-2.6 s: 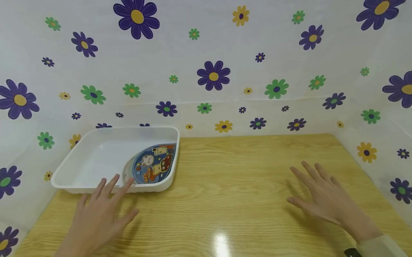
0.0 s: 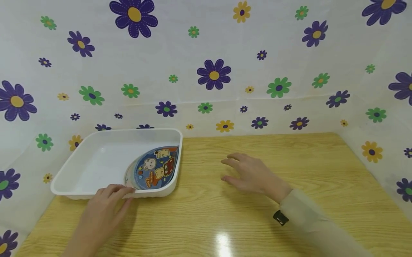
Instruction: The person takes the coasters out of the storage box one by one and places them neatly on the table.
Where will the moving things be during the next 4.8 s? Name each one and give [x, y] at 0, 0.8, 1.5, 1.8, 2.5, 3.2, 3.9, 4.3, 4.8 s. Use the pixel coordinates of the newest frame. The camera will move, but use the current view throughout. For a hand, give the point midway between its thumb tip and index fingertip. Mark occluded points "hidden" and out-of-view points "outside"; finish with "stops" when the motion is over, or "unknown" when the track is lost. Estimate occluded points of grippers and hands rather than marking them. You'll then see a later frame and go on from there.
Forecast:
blue cartoon coaster: [156, 168] [156, 168] [156, 168] [156, 168] [156, 168] [156, 166] [162, 166] [162, 165] [164, 161]
right hand: [215, 167] [195, 160] [184, 156] [177, 156] [170, 155] [169, 154] [173, 149] stops

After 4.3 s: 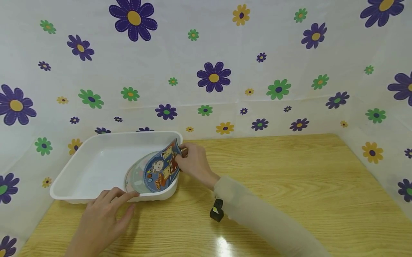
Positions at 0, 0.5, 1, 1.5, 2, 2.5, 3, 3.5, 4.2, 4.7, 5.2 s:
blue cartoon coaster: [162, 168] [164, 164] [166, 163] [169, 161] [173, 159] [178, 158] [184, 156] [189, 155] [199, 155] [205, 155] [214, 154]
right hand: [173, 151] [174, 148] [179, 149] [183, 150] [188, 149] [195, 148] [201, 147] [207, 147] [217, 149] [223, 150] [232, 150]

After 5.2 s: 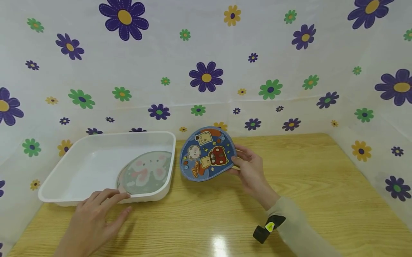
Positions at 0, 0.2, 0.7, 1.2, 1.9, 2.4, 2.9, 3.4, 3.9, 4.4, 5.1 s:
blue cartoon coaster: [207, 153] [211, 154] [220, 153] [233, 152] [244, 151] [255, 148] [265, 148] [275, 147] [284, 147] [293, 148] [303, 148]
right hand: [225, 150] [228, 150] [237, 150] [249, 150] [259, 151] [270, 150] [280, 150] [287, 150] [295, 151] [303, 153] [311, 154]

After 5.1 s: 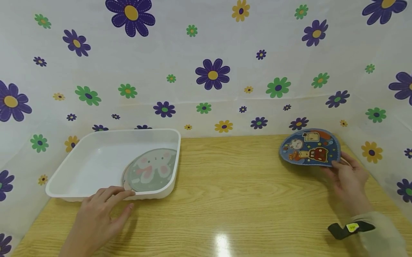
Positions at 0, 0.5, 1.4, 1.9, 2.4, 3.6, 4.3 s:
right hand: [319, 154] [322, 152] [324, 150] [324, 151] [325, 152] [335, 158] [334, 160]

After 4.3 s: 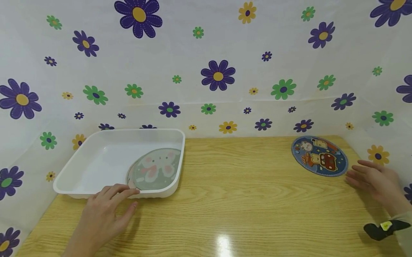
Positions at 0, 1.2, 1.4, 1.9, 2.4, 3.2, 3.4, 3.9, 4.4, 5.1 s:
right hand: [340, 162] [300, 159] [295, 159] [285, 158] [277, 158] [262, 158] [258, 157] [244, 156] [231, 157] [219, 157]

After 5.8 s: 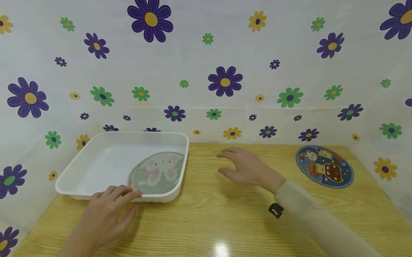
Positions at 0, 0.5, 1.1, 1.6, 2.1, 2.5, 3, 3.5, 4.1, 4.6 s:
right hand: [211, 161] [201, 160] [190, 159] [177, 160] [164, 161] [159, 158] stops

